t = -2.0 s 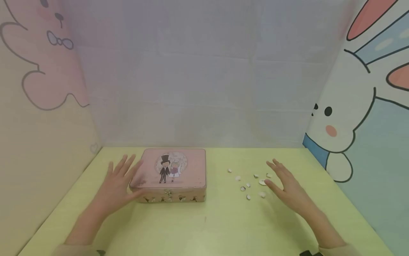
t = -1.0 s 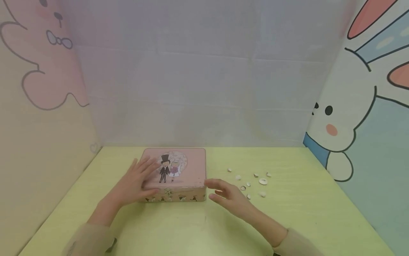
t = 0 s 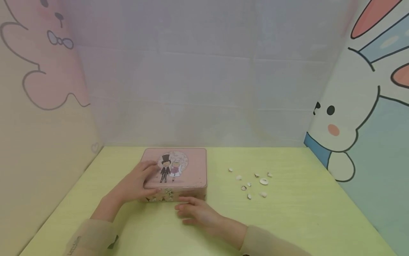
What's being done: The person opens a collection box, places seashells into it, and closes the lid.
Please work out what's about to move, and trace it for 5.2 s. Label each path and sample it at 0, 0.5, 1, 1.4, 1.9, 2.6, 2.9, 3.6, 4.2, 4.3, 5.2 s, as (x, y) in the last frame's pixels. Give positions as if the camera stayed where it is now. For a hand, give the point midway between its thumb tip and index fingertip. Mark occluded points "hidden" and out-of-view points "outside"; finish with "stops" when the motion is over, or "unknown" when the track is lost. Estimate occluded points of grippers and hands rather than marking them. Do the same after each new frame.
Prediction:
right hand: (178, 204) (172, 202) (169, 202) (168, 198) (166, 198) (169, 203) (177, 206) (196, 212) (213, 190) (212, 188) (204, 186)

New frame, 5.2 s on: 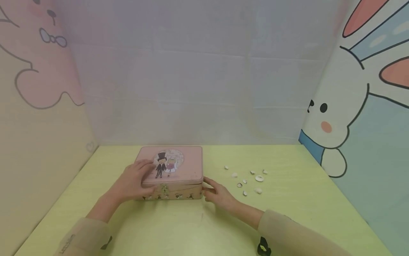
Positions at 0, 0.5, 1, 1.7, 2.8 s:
left hand: (155, 177) (155, 177) (153, 170) (145, 162) (134, 136)

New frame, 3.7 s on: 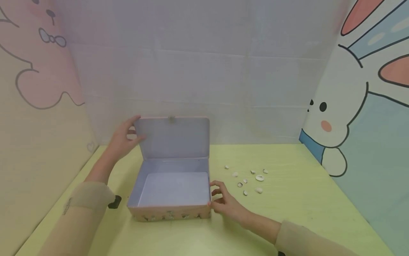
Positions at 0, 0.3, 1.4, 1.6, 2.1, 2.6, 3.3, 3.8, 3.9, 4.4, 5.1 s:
left hand: (141, 126) (140, 128) (148, 152) (148, 153) (148, 156) (148, 157) (150, 156) (146, 162) (145, 163) (145, 167) (146, 168)
right hand: (207, 194) (208, 194) (208, 195) (208, 196) (208, 196) (210, 195) (211, 197) (225, 187) (228, 187) (243, 185) (242, 191)

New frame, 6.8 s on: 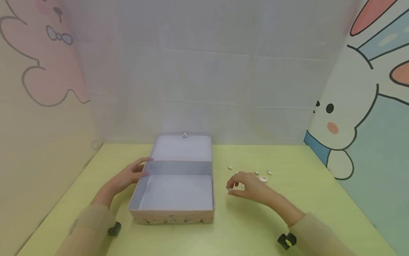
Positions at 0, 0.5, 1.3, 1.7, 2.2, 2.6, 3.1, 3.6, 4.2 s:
small white and brown seashell: (229, 190) (211, 188) (199, 191) stops
right hand: (227, 192) (209, 189) (199, 185) (206, 185) (221, 183) (238, 184) (252, 186) (259, 189) (258, 191)

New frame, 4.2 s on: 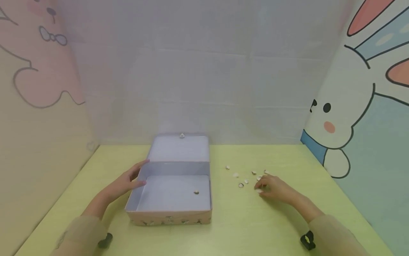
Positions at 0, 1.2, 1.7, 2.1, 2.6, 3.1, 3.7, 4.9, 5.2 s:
white oval seashell: (259, 191) (252, 186) (244, 180) (231, 176) (215, 176) (203, 176) (189, 186) stops
right hand: (256, 191) (250, 188) (241, 182) (229, 179) (211, 178) (201, 177) (197, 175) (235, 172) (239, 177)

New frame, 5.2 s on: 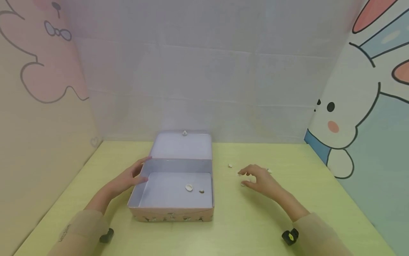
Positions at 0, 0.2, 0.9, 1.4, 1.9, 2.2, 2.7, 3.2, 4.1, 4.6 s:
small dark-rimmed seashell: (243, 184) (243, 184) (243, 183) (243, 184) (243, 184) (243, 183) (238, 180) (229, 182) (207, 179) (203, 175)
right hand: (240, 179) (241, 180) (241, 184) (241, 185) (242, 186) (241, 185) (237, 182) (228, 184) (206, 179) (202, 175)

